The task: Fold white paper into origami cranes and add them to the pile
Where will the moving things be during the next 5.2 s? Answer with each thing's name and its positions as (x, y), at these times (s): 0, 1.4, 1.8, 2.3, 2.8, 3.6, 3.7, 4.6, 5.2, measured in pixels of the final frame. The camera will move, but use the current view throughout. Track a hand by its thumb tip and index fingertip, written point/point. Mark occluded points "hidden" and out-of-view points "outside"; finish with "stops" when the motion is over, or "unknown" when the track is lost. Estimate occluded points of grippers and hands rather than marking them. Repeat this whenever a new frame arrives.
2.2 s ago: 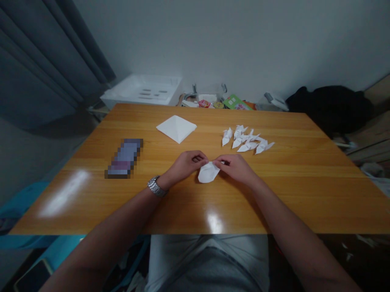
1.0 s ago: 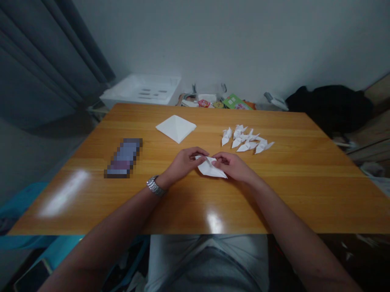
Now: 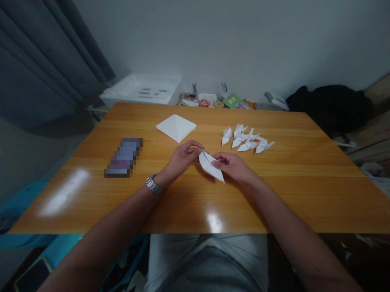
left hand: (203, 150)/(203, 149) (203, 152)/(203, 148) (207, 155)/(206, 151) (205, 153)/(205, 160) (210, 161)/(209, 159) (208, 162)/(208, 162) (208, 162)/(208, 162) (205, 154)/(204, 157) (206, 157)/(205, 158)

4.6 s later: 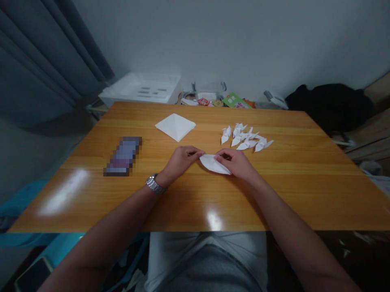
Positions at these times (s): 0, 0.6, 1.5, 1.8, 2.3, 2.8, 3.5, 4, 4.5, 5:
left hand: (204, 153)/(204, 156) (205, 156)/(204, 157) (199, 152)/(201, 155) (202, 151)/(203, 151) (208, 160)/(207, 161) (205, 152)/(204, 154) (205, 155)/(205, 156) (205, 156)/(205, 157) (204, 153)/(204, 155) (202, 151)/(202, 158)

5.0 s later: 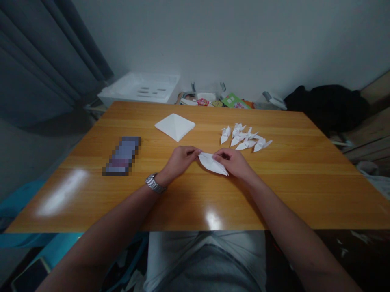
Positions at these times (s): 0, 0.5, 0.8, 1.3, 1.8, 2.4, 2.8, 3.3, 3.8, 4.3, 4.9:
left hand: (202, 151)/(201, 158) (202, 149)/(203, 153) (208, 157)/(206, 155) (205, 154)/(204, 157) (212, 160)/(209, 157) (203, 158)/(206, 156) (206, 157)/(206, 152) (204, 159)/(208, 155) (207, 161)/(209, 157) stops

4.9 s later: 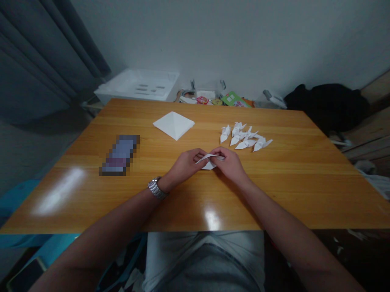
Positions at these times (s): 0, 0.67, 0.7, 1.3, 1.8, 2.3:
partly folded white origami paper: (209, 161) (208, 156) (208, 156) (206, 154) (207, 152) (208, 155)
left hand: (208, 161)/(209, 158) (204, 157)/(206, 152) (204, 157)/(206, 152) (202, 154)/(204, 148) (201, 151)/(205, 146) (202, 153)/(207, 149)
right hand: (211, 157)/(210, 156) (212, 154)/(208, 152) (212, 154)/(207, 152) (213, 154)/(207, 153) (216, 150)/(210, 144) (217, 148)/(211, 153)

